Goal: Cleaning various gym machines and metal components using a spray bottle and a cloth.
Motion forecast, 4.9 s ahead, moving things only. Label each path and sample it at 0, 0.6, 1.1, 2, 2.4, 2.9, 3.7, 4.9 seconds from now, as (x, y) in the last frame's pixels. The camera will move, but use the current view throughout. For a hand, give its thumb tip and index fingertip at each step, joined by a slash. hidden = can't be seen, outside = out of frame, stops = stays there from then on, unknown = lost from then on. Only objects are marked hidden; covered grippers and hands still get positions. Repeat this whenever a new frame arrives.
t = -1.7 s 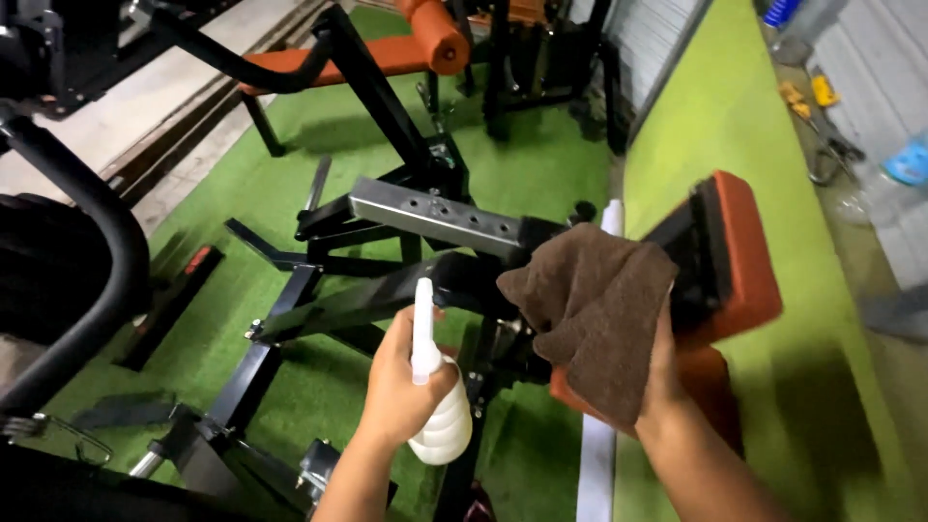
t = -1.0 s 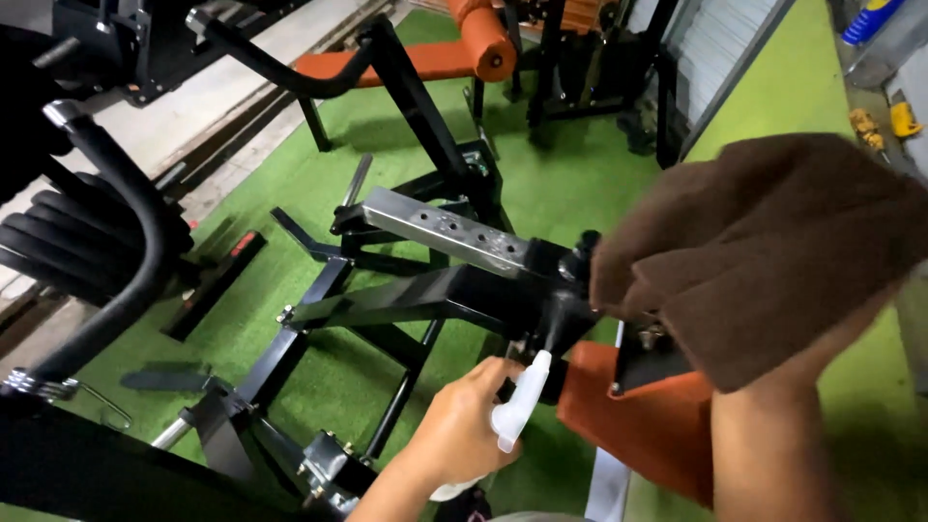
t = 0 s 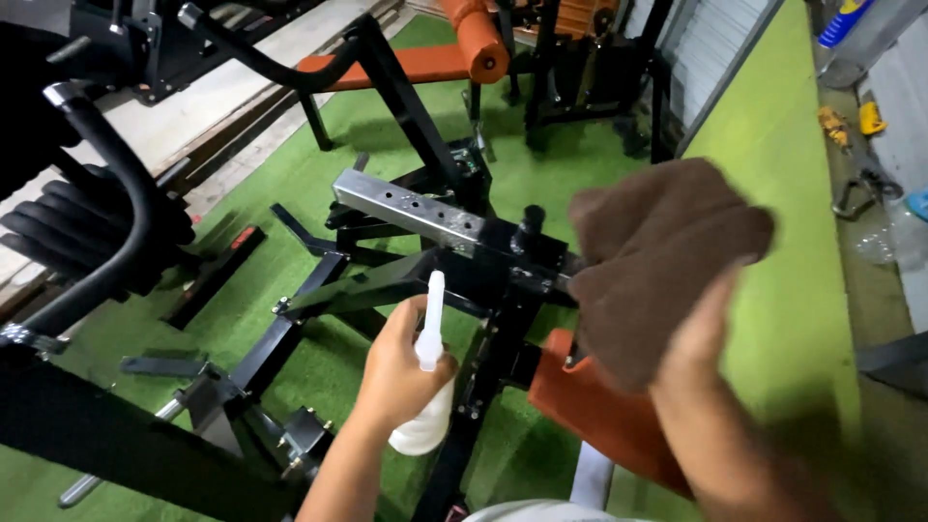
white spray bottle: (426, 384) (391, 398) (355, 399) (354, 392) (342, 397) (347, 398) (359, 394) (349, 409)
brown cleaning cloth: (660, 264) (506, 256) (401, 195) (415, 201) (469, 234) (390, 207) (432, 211) (461, 300)
left hand: (450, 360)/(434, 301) (410, 373)/(396, 308) (369, 377)/(356, 312) (368, 370)/(362, 304) (358, 377)/(350, 312) (361, 375)/(356, 312) (374, 373)/(371, 310) (366, 386)/(363, 321)
right hand: (697, 278)/(646, 241) (454, 292)/(451, 275) (395, 200)/(403, 188) (419, 220)/(433, 213) (462, 246)/(478, 218) (386, 221)/(404, 216) (421, 217)/(441, 204) (440, 292)/(461, 255)

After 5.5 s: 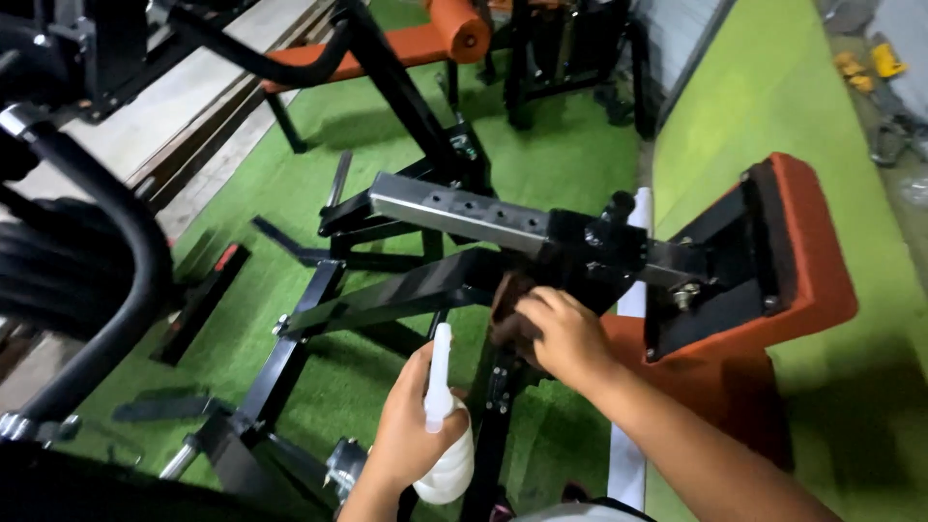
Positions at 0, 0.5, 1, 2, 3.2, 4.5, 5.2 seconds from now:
white spray bottle: (442, 435) (501, 413) (552, 403) (756, 379) (742, 333) (726, 348) (645, 374)
brown cleaning cloth: (515, 316) (620, 293) (621, 272) (884, 256) (797, 222) (922, 336) (691, 332)
left hand: (459, 411)/(446, 341) (519, 395)/(509, 317) (570, 385)/(559, 311) (777, 390)/(770, 297) (756, 319)/(743, 214) (749, 340)/(742, 248) (659, 354)/(648, 273)
right hand: (535, 328)/(519, 303) (642, 313)/(638, 266) (645, 267)/(669, 212) (905, 238)/(911, 190) (771, 212)/(759, 190) outside (683, 309)/(660, 307)

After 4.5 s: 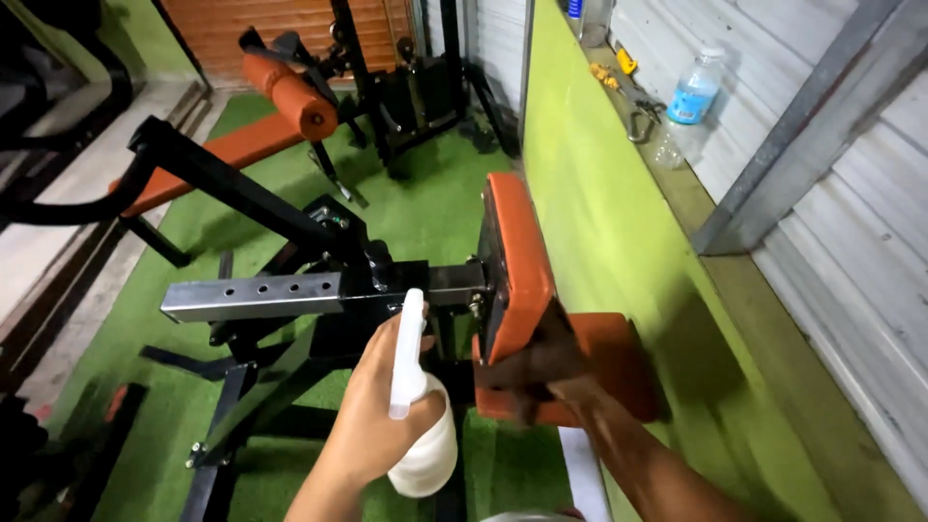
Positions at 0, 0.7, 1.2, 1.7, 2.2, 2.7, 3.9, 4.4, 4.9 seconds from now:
white spray bottle: (418, 413) (375, 455) (342, 513) outside outside outside (300, 490) (260, 479) (269, 468)
brown cleaning cloth: (534, 362) (512, 353) (447, 169) (366, 275) (429, 402) (399, 348) (393, 364) (378, 374) (299, 382)
left hand: (436, 399)/(420, 311) (388, 428)/(370, 351) (357, 485)/(336, 397) outside/(282, 441) outside/(260, 445) outside/(278, 460) (306, 497)/(319, 431) (275, 473)/(276, 412) (277, 475)/(276, 419)
right hand: (574, 285)/(552, 271) (500, 334)/(481, 338) (455, 195)/(438, 194) (394, 254)/(362, 265) (441, 385)/(406, 392) (392, 356)/(397, 362) (362, 377)/(369, 373) (361, 371)/(365, 353) (248, 387)/(278, 353)

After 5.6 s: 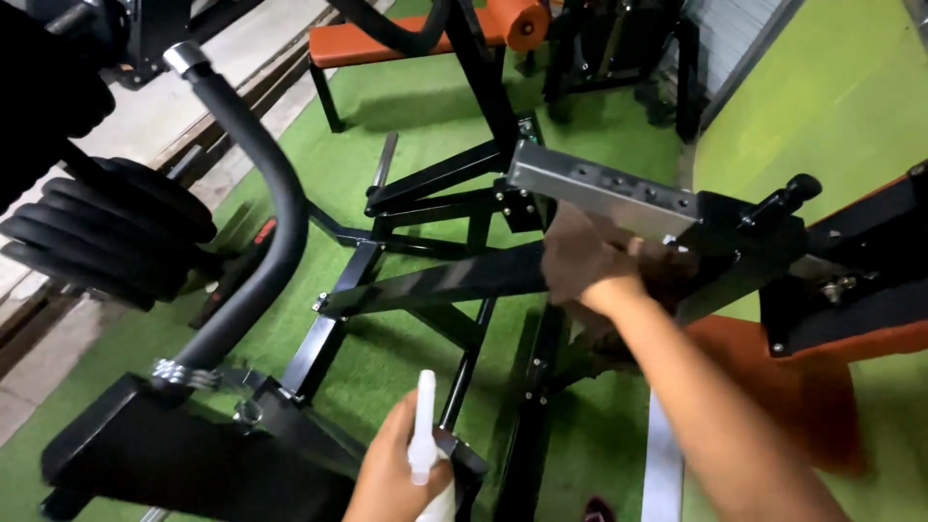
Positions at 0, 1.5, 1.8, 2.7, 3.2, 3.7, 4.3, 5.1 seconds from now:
white spray bottle: (425, 461) (396, 274) (391, 273) (395, 306) (454, 374) (438, 389) (473, 409) (497, 411)
brown cleaning cloth: (594, 261) (475, 247) (429, 252) (558, 227) (565, 245) (561, 234) (603, 306) (563, 308)
left hand: (444, 465)/(425, 385) (413, 284)/(396, 231) (415, 281)/(396, 234) (409, 296)/(399, 248) (464, 365)/(456, 317) (453, 372)/(453, 322) (490, 396)/(499, 343) (506, 404)/(511, 355)
right hand: (547, 262)/(554, 235) (450, 262)/(451, 244) (417, 260)/(416, 248) (590, 249)/(565, 206) (534, 268)/(537, 221) (550, 250)/(575, 205) (602, 342)/(602, 308) (552, 313)/(553, 299)

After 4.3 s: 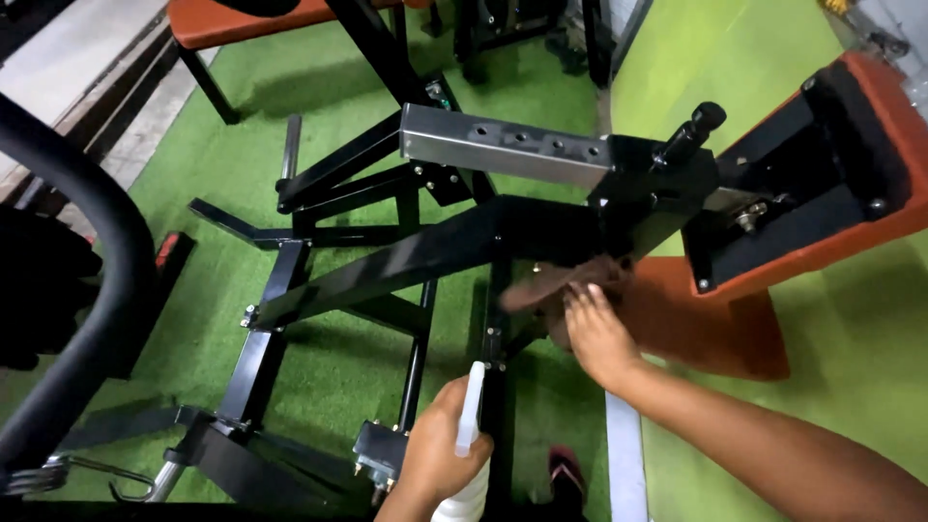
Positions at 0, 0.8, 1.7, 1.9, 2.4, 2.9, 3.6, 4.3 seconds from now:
white spray bottle: (464, 455) (488, 444) (610, 436) (614, 436) (611, 436) (600, 432) (557, 429) (542, 453)
brown cleaning cloth: (568, 293) (524, 295) (642, 374) (680, 368) (642, 369) (655, 328) (660, 311) (681, 381)
left hand: (479, 435)/(475, 371) (496, 435)/(489, 377) (626, 439)/(610, 399) (631, 438)/(615, 404) (626, 436)/(615, 387) (616, 437)/(602, 395) (575, 417)/(559, 368) (564, 438)/(546, 396)
right hand: (575, 331)/(568, 295) (515, 303)/(513, 287) (614, 396)/(630, 362) (658, 399)/(679, 382) (588, 356)/(599, 326) (588, 325)/(596, 299) (600, 314)/(604, 287) (659, 427)/(658, 373)

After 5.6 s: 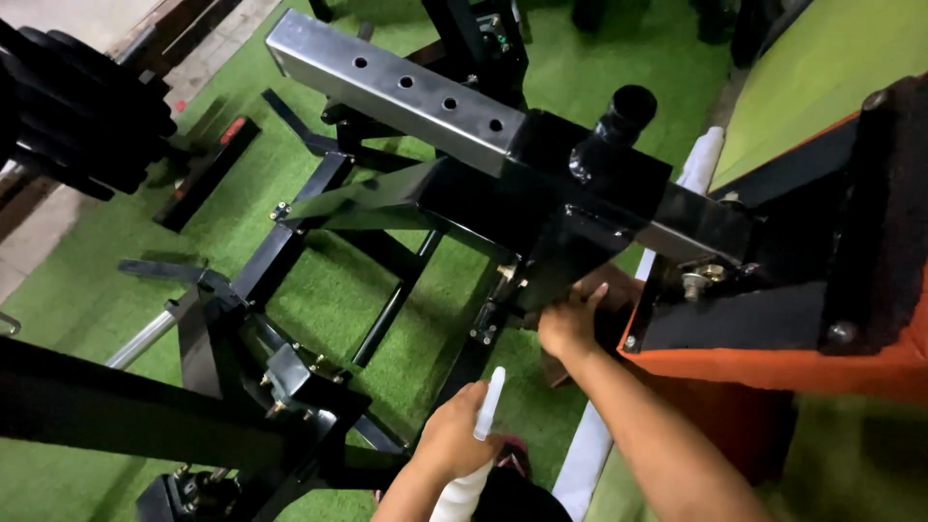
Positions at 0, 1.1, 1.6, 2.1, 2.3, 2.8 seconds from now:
white spray bottle: (473, 449) (481, 466) (492, 478) (524, 477) (529, 473) (492, 478)
brown cleaning cloth: (592, 312) (559, 315) (585, 319) (558, 309) (582, 295) (561, 288)
left hand: (504, 441)/(490, 387) (505, 443)/(493, 386) (522, 455)/(509, 381) (557, 452)/(554, 365) (562, 443)/(564, 356) (523, 446)/(535, 357)
right hand: (541, 322)/(550, 308) (591, 307)/(589, 309) (597, 313)/(605, 299) (562, 346)/(580, 311) (585, 341)/(608, 307) (553, 312)/(585, 301)

